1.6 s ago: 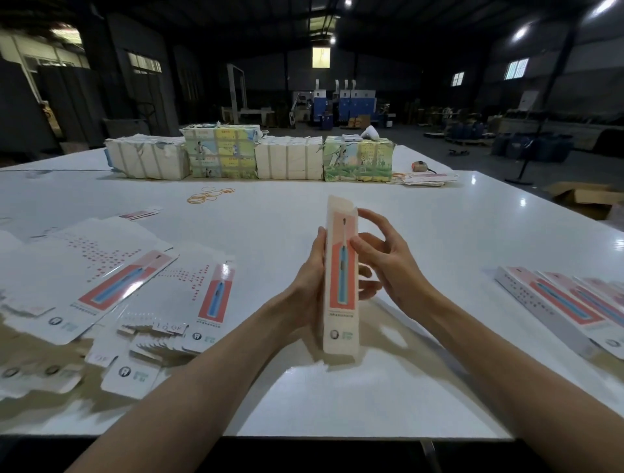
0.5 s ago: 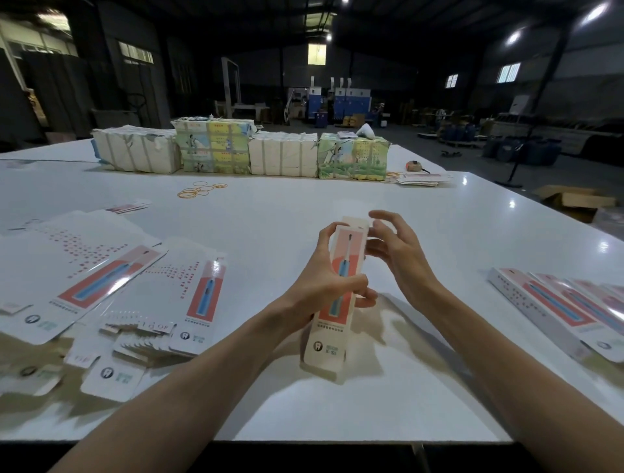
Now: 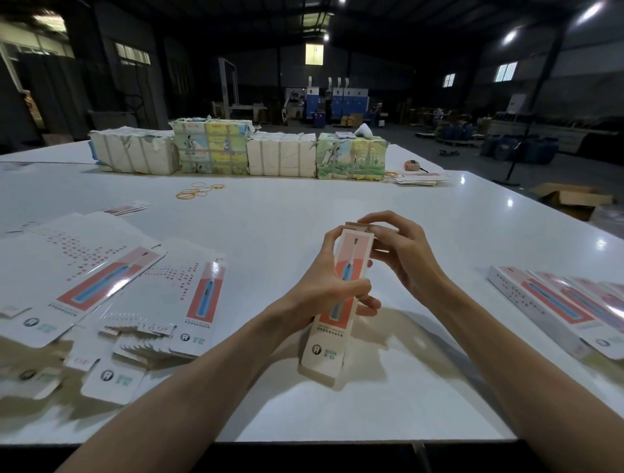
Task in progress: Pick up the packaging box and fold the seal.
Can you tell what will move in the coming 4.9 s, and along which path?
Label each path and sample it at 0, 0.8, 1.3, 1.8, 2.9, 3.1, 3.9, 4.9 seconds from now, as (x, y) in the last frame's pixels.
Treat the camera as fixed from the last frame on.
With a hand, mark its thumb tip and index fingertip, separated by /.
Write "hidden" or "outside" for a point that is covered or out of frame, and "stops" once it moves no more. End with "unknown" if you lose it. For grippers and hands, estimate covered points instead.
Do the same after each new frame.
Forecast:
white and pink toothbrush box: (339, 297) (337, 300) (331, 295) (338, 275) (514, 299) (547, 304) stops
white and pink toothbrush box: (197, 298) (197, 298) (197, 298) (197, 298) (197, 298) (197, 298) (190, 305) (338, 279)
left hand: (373, 284)/(352, 230) (369, 292)/(353, 223) (362, 285)/(342, 229) (330, 230)/(312, 220) (363, 289)/(381, 288) (360, 273)/(371, 274) (221, 292)/(175, 253) (355, 273)/(356, 261)
right hand: (373, 227)/(361, 227) (369, 232)/(359, 229) (356, 236)/(352, 236) (325, 256)/(328, 239) (480, 278)/(483, 251) (393, 249)/(392, 251) (381, 267)/(370, 267) (376, 239)/(377, 223)

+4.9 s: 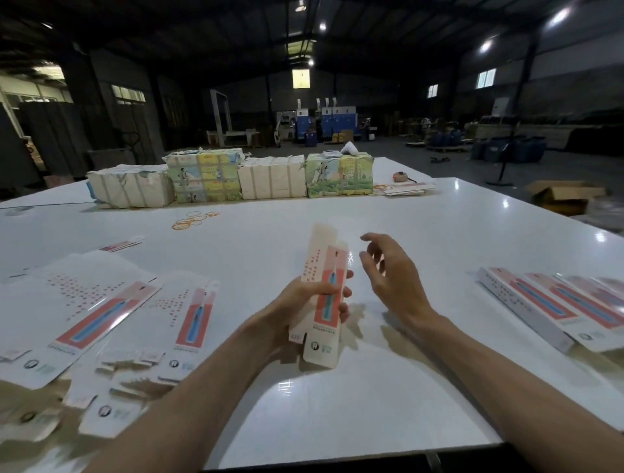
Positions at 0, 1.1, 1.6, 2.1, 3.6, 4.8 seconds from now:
white and pink toothbrush box: (326, 297) (330, 301) (336, 300) (329, 295) (328, 309) (331, 318)
left hand: (343, 290)/(345, 278) (349, 274)/(366, 293) (334, 253)/(376, 281) (349, 264)/(359, 286) (359, 290)/(325, 237) (367, 309)/(343, 247)
right hand: (362, 255)/(361, 239) (360, 243)/(355, 252) (365, 240)/(359, 249) (365, 238)/(353, 245) (330, 262)/(335, 240) (358, 243)/(354, 250)

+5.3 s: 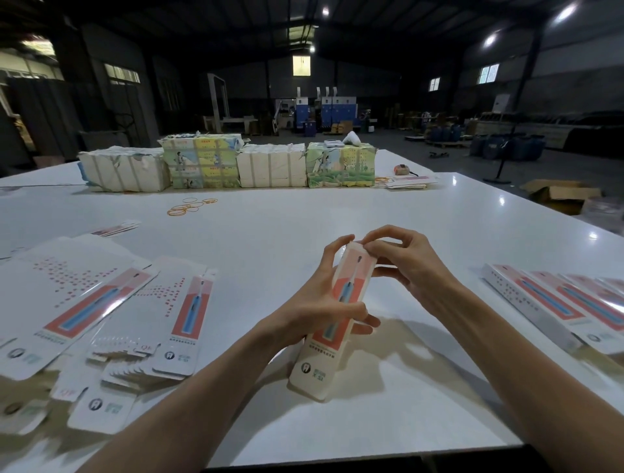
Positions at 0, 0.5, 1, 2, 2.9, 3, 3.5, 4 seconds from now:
white and pink toothbrush box: (336, 314) (328, 308) (335, 303) (507, 300) (538, 307) stops
white and pink toothbrush box: (183, 315) (183, 315) (183, 315) (183, 315) (183, 315) (175, 331) (183, 288) (312, 292)
left hand: (373, 309)/(353, 237) (365, 296)/(340, 235) (359, 277)/(326, 237) (360, 289)/(372, 283) (222, 305)/(182, 267) (211, 304)/(164, 271) (207, 283)/(183, 260) (331, 275)/(326, 260)
right hand: (366, 243)/(364, 245) (353, 245)/(351, 241) (351, 252)/(347, 239) (489, 299)/(494, 280) (365, 289)/(356, 284) (363, 290)/(355, 286) (357, 297)/(352, 294) (364, 287)/(354, 287)

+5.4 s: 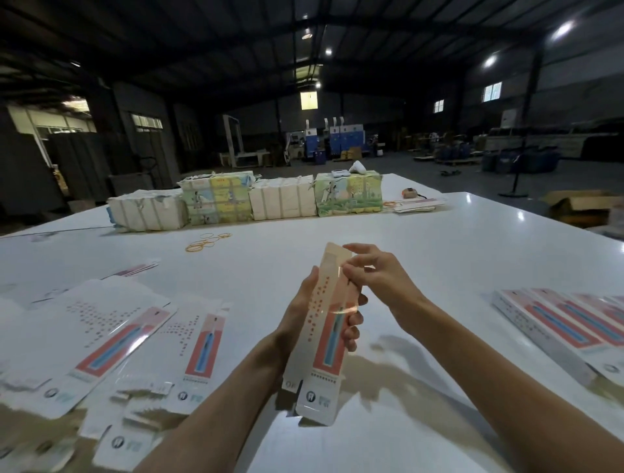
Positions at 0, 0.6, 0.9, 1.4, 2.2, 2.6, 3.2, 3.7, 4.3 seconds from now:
white and pink toothbrush box: (325, 334) (339, 329) (333, 322) (319, 316) (319, 316) (317, 319) (321, 332) (323, 341) (328, 340)
left hand: (321, 270)/(359, 304) (332, 272)/(373, 308) (330, 267)/(361, 313) (307, 269)/(348, 291) (354, 297)/(318, 250) (357, 305)/(324, 250) (359, 311)/(330, 263) (364, 319)/(339, 268) (368, 323)/(337, 260)
right hand: (343, 265)/(338, 277) (353, 257)/(346, 267) (357, 258)/(350, 266) (331, 272)/(344, 234) (328, 278)/(338, 237) (327, 278)/(333, 252) (347, 259)/(346, 247) (362, 265)/(344, 260) (357, 266)/(346, 267)

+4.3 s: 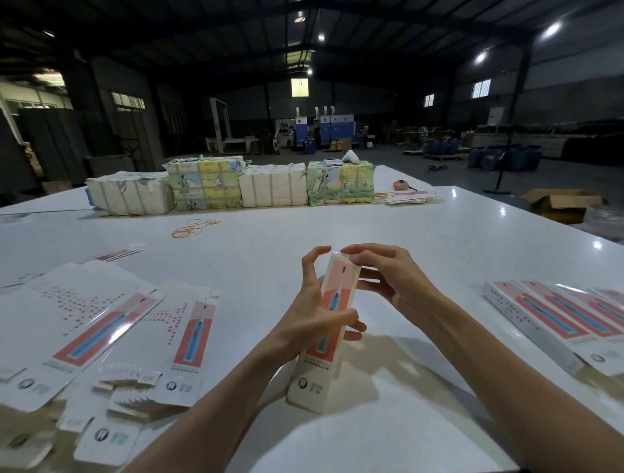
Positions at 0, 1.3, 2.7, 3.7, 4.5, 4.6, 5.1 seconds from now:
white and pink toothbrush box: (327, 329) (323, 326) (522, 308) (540, 314) stops
white and pink toothbrush box: (185, 340) (185, 340) (185, 340) (178, 352) (296, 286) (321, 287) (338, 315)
left hand: (364, 312)/(334, 248) (359, 301)/(327, 251) (351, 312)/(367, 310) (208, 332)/(168, 295) (310, 279)/(310, 272) (338, 278)/(336, 273) (354, 285)/(363, 295)
right hand: (353, 255)/(342, 255) (343, 264)/(336, 259) (516, 307)/(516, 284) (364, 291)/(353, 286) (362, 278)/(351, 269) (365, 266)/(359, 250) (357, 262)/(354, 263)

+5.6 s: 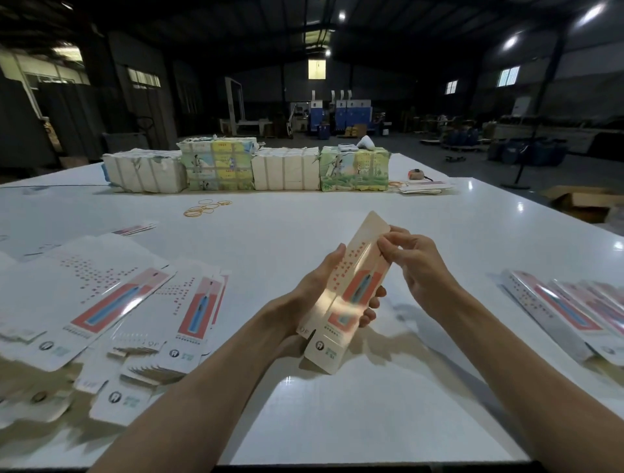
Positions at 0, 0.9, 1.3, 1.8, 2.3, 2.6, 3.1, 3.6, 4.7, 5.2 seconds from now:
white and pink toothbrush box: (349, 291) (346, 286) (348, 296) (340, 305) (344, 312) (343, 313) (346, 314) (340, 310) (373, 275) (537, 313)
left hand: (348, 247)/(377, 284) (336, 246)/(331, 243) (382, 284)/(344, 225) (377, 291)/(346, 239) (380, 304)/(359, 249) (378, 300)/(357, 246) (382, 310)/(360, 239) (374, 300)/(355, 242) (361, 261)/(357, 257) (370, 289)/(382, 308)
right hand: (378, 241)/(372, 248) (355, 249)/(369, 213) (354, 252)/(361, 219) (361, 245)/(357, 245) (379, 249)/(367, 244) (378, 238)/(366, 245) (379, 254)/(374, 252) (368, 249)/(362, 247) (365, 284)/(374, 250) (514, 311)/(523, 292)

